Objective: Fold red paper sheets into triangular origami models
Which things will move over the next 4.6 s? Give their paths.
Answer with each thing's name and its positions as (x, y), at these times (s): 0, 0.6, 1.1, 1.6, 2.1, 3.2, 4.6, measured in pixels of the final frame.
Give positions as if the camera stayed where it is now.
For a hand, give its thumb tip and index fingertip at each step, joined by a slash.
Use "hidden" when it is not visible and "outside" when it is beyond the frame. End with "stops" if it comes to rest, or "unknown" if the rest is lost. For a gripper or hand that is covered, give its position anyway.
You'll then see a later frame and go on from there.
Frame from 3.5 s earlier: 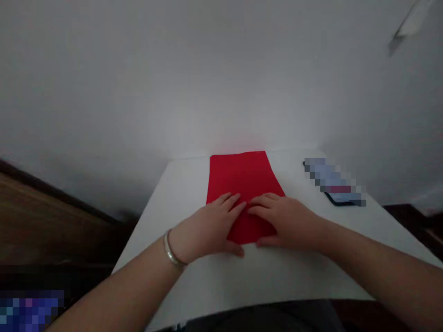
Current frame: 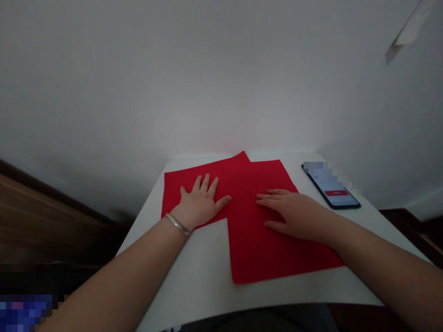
red paper sheet: (271, 217) (262, 216) (261, 216) (261, 210) (263, 207) (257, 189) (260, 194)
red paper sheet: (206, 187) (209, 178) (196, 184) stops
left hand: (229, 197)/(218, 179) (217, 179)/(219, 171) (237, 196)/(226, 176) (232, 192)/(221, 166) (218, 200)/(240, 189) (221, 199)/(234, 195) (231, 205)/(230, 213)
right hand: (267, 222)/(254, 201) (263, 223)/(252, 197) (267, 199)/(275, 173) unknown

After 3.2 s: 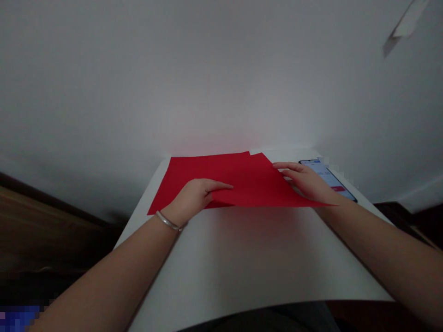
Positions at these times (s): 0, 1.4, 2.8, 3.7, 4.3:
red paper sheet: (256, 183) (259, 186) (258, 201) (267, 205) (267, 207)
left hand: (220, 193)/(233, 189) (230, 198)/(229, 207) (220, 164)/(228, 167) (256, 211)/(255, 191) (250, 206)/(247, 186)
right hand: (281, 171)/(272, 168) (287, 188)/(273, 179) (277, 188)/(279, 189) (271, 183)/(267, 181) (270, 182)/(267, 182)

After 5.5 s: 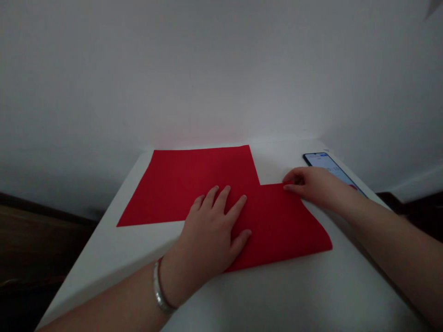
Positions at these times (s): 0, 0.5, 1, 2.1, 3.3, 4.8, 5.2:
red paper sheet: (267, 224) (268, 221) (268, 221) (265, 228) (267, 230) (279, 249) (276, 254)
left hand: (247, 227)/(245, 196) (248, 223)/(245, 195) (254, 238)/(255, 200) (244, 226)/(241, 194) (222, 190)/(227, 173) (226, 194)/(233, 184) (224, 183)/(225, 189)
right hand: (287, 186)/(284, 186) (286, 183)/(286, 183) (290, 169)/(287, 170) (269, 199)/(271, 189) (274, 191)/(260, 173) (255, 186)/(239, 180) (256, 183)/(238, 179)

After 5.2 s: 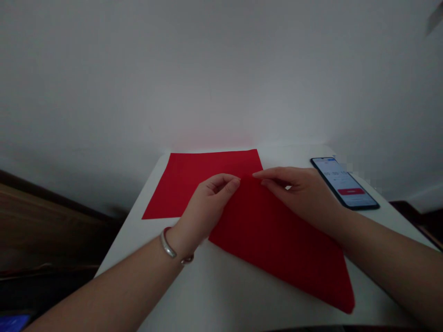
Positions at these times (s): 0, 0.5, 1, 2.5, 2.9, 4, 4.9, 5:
red paper sheet: (282, 236) (285, 237) (285, 238) (283, 232) (282, 231) (280, 231) (260, 203) (260, 203)
left hand: (241, 179)/(241, 185) (241, 179)/(244, 185) (247, 180)/(245, 183) (244, 177)/(244, 181) (245, 177)/(247, 181) (253, 190)/(254, 193) (225, 181)/(225, 179) (225, 180)/(225, 179)
right hand: (267, 181)/(252, 177) (268, 182)/(252, 178) (268, 183)/(257, 184) (259, 185)/(250, 182) (259, 183)/(251, 183) (258, 183)/(244, 176) (302, 172)/(295, 164) (304, 172)/(298, 164)

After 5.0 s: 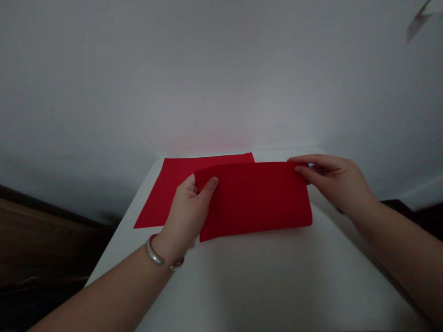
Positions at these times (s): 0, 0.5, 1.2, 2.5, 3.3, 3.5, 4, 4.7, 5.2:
left hand: (219, 176)/(219, 176) (223, 179)/(223, 174) (219, 195)/(230, 170) (247, 217)/(245, 190) (246, 234)/(242, 188) (243, 234)/(242, 188) (233, 239)/(238, 191) (213, 245)/(223, 190) (210, 245)/(222, 190)
right hand: (294, 168)/(289, 161) (291, 169)/(288, 162) (280, 178)/(272, 176) (270, 206)/(260, 204) (269, 239)/(250, 235) (271, 247)/(246, 235) (277, 242)/(261, 241) (312, 245)/(300, 244) (328, 247)/(313, 246)

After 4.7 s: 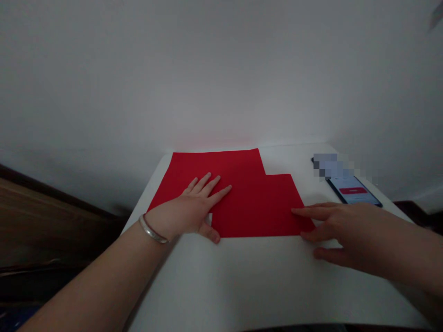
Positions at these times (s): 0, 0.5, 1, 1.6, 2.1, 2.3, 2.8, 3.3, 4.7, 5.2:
red paper sheet: (258, 205) (258, 205) (258, 203) (255, 181) stops
left hand: (218, 242)/(229, 188) (215, 242)/(228, 188) (218, 235)/(229, 187) (268, 242)/(262, 203) (269, 241)/(266, 203) (270, 239)/(261, 200) (270, 234)/(259, 199) (269, 232)/(258, 199) (254, 210)/(252, 184) (258, 208)/(253, 181)
right hand: (317, 247)/(305, 245) (333, 249)/(317, 248) unknown

